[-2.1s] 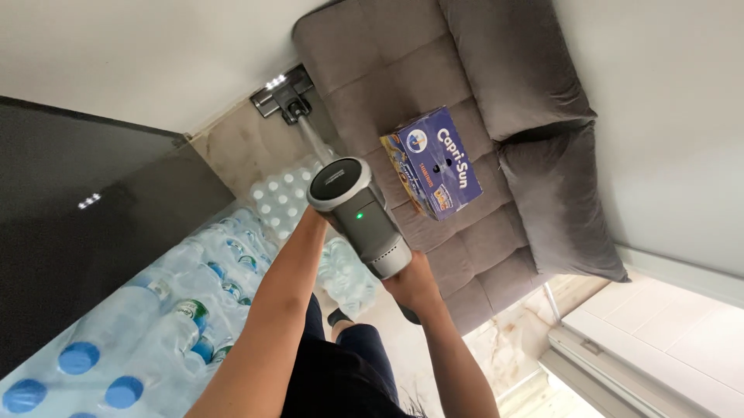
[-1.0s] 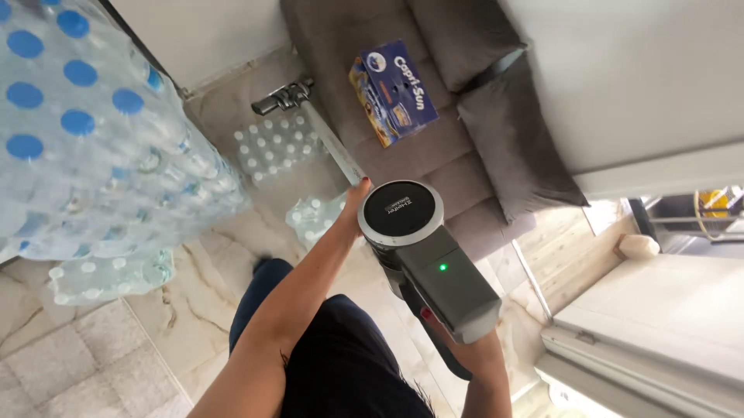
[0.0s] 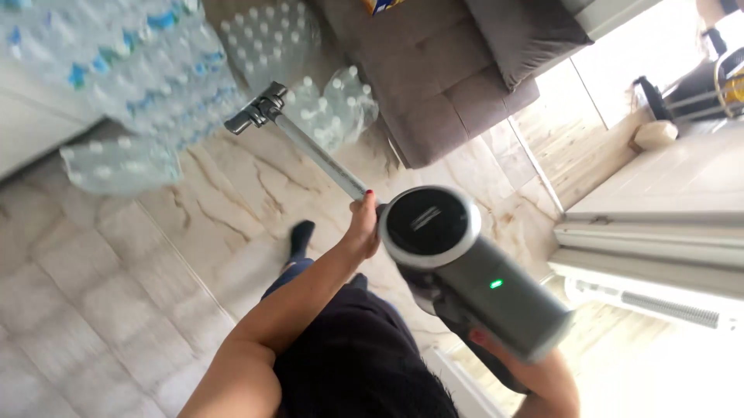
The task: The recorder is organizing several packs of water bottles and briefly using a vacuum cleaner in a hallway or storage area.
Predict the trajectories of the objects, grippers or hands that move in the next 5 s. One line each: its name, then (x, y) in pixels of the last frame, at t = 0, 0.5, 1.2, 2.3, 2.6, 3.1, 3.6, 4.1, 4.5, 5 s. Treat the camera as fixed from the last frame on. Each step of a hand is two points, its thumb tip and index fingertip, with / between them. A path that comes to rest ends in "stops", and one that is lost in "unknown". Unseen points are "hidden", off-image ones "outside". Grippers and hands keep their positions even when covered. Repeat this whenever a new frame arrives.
cordless stick vacuum cleaner: (413, 226) (417, 262) (434, 216) (457, 155) (462, 155) (465, 152) (258, 228) stops
blue-capped water bottle pack: outside outside outside outside outside outside outside outside outside (14, 41)
left hand: (369, 194)/(371, 201) (400, 223)/(411, 231) (407, 192)/(432, 192) (458, 146)/(442, 147) (459, 155)/(441, 155) (376, 229)/(372, 223) (242, 250)/(238, 238) outside outside outside
right hand: (454, 336)/(459, 316) (517, 324)/(506, 292) (504, 204)/(494, 197) (503, 142)/(507, 121) (511, 152)/(522, 136) (468, 156)/(478, 136) (359, 166)/(359, 153) (222, 82)/(216, 72) outside outside

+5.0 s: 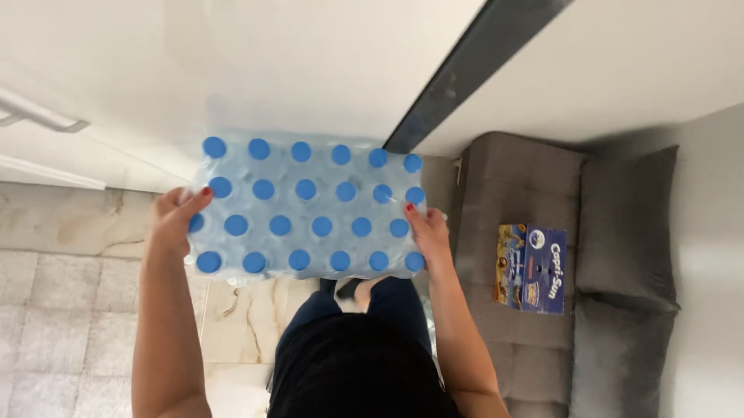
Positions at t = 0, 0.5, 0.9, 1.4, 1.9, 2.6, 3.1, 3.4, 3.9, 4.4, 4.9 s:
blue-capped water bottle pack: (308, 209) (360, 237) (508, 201) (514, 159) (449, 133) (434, 140) (440, 136) (457, 116) stops
white-capped small water bottle pack: (403, 261) (403, 261) (403, 261) (403, 261) (403, 261) (403, 261) (403, 261) (403, 261) (408, 231) (411, 223) (415, 238)
left hand: (209, 195)/(202, 200) (247, 241)/(251, 254) (403, 214)/(403, 228) (424, 170)/(427, 185) (376, 146)/(377, 149) (367, 164)/(363, 170) (379, 174)/(370, 173) (390, 199)/(378, 204) (405, 204)/(382, 197) (405, 212)/(384, 217) (408, 227)/(385, 227)
right hand: (408, 206)/(415, 215) (461, 218)/(456, 220) (585, 200)/(576, 216) (548, 189)/(545, 193) (472, 164)/(474, 162) (456, 181)/(458, 174) (456, 181)/(456, 178) (454, 204)/(467, 207) (449, 227)/(455, 235) (456, 224)/(457, 230) (451, 268)/(450, 265)

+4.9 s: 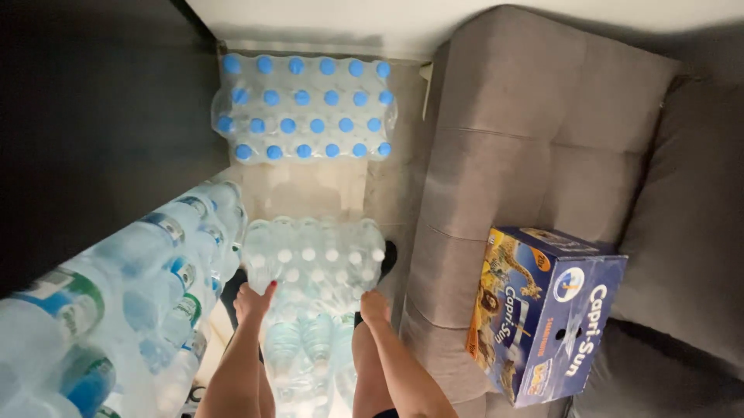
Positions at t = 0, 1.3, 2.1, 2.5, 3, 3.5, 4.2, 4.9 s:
blue-capped water bottle pack: (305, 109) (262, 199) (247, 187) (198, 212) stops
blue-capped water bottle pack: (76, 331) (76, 331) (76, 331) (76, 331) (76, 331) (76, 331) (76, 331) outside
white-capped small water bottle pack: (312, 261) (292, 271) stops
left hand: (280, 280)/(244, 281) (294, 254)/(295, 258) (244, 247)/(238, 257) (243, 253)/(237, 268) (254, 417)/(216, 394) unknown
right hand: (369, 298)/(368, 290) (296, 155)/(306, 119) (310, 235)/(326, 225) (307, 239)/(329, 233) (279, 322)/(274, 309) unknown

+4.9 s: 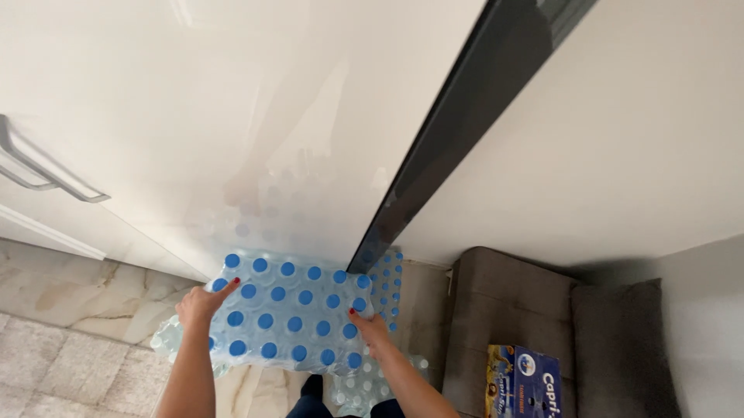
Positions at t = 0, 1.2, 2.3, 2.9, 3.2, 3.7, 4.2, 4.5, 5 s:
blue-capped water bottle pack: (291, 313) (384, 382) (400, 303) (403, 310) (392, 316) (392, 330) (398, 327) (398, 332) (405, 300)
left hand: (242, 283)/(206, 301) (388, 326)/(363, 335) (466, 268)/(456, 271) (460, 267)/(452, 267) (441, 266)/(433, 268) (417, 287)/(416, 280) (388, 340)/(376, 351) (386, 348)/(374, 355) (413, 351)/(404, 341)
right hand: (351, 310)/(355, 310) (488, 397)/(468, 389) (416, 349)/(414, 342) (422, 354)/(422, 349) (410, 361)/(410, 358) (418, 367)/(401, 368) (434, 363)/(420, 361) (431, 358)/(420, 359) (435, 355)/(427, 357)

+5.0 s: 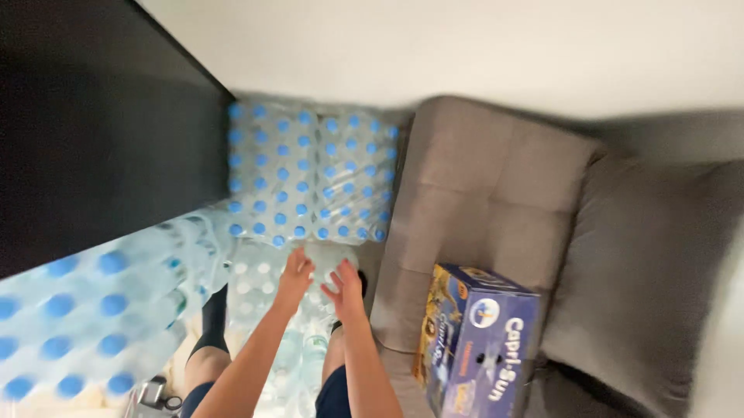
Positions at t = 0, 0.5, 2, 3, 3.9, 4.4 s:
blue-capped water bottle pack: (76, 325) (76, 325) (110, 315) (261, 222) (266, 169) (266, 169)
left hand: (311, 264)/(303, 249) (105, 396)/(98, 380) outside (222, 192)/(181, 188) (244, 112)/(235, 99) (206, 215)/(194, 209)
right hand: (345, 265)/(343, 261) (202, 336)/(196, 336) (153, 296)/(162, 311) (281, 297)/(274, 287) (267, 229)/(261, 230) (293, 222)/(281, 221)

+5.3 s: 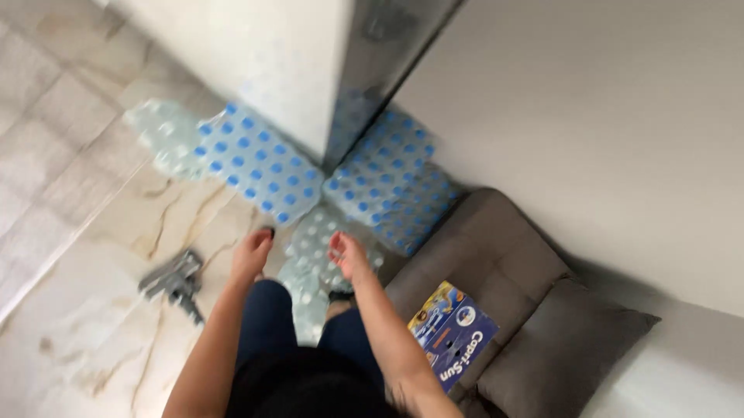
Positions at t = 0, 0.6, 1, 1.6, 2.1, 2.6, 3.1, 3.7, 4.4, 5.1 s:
six-pack of large water bottles: (302, 284) (302, 284) (302, 284) (302, 284) (302, 284) (302, 284) (244, 320) (251, 305) stops
six-pack of large water bottles: hidden hidden (304, 327) (304, 327) (304, 327) (304, 327) (304, 327) (295, 336) (281, 338) (281, 338)
left hand: (270, 236)/(270, 229) (120, 145)/(125, 139) (189, 156)/(200, 154) (283, 246)/(289, 246) (284, 303)/(288, 294) (273, 310)/(288, 300) (256, 331)/(274, 324) (291, 358)/(316, 353) (278, 326)/(295, 314) (218, 102)/(207, 84)
right hand: (342, 232)/(338, 233) (360, 213)/(359, 211) (351, 237)/(350, 234) (319, 357)/(318, 351) (248, 345)/(243, 345) (258, 349)/(250, 348) (237, 375)/(232, 379) (295, 373)/(291, 371) (279, 362)/(281, 369) (291, 192)/(298, 199)

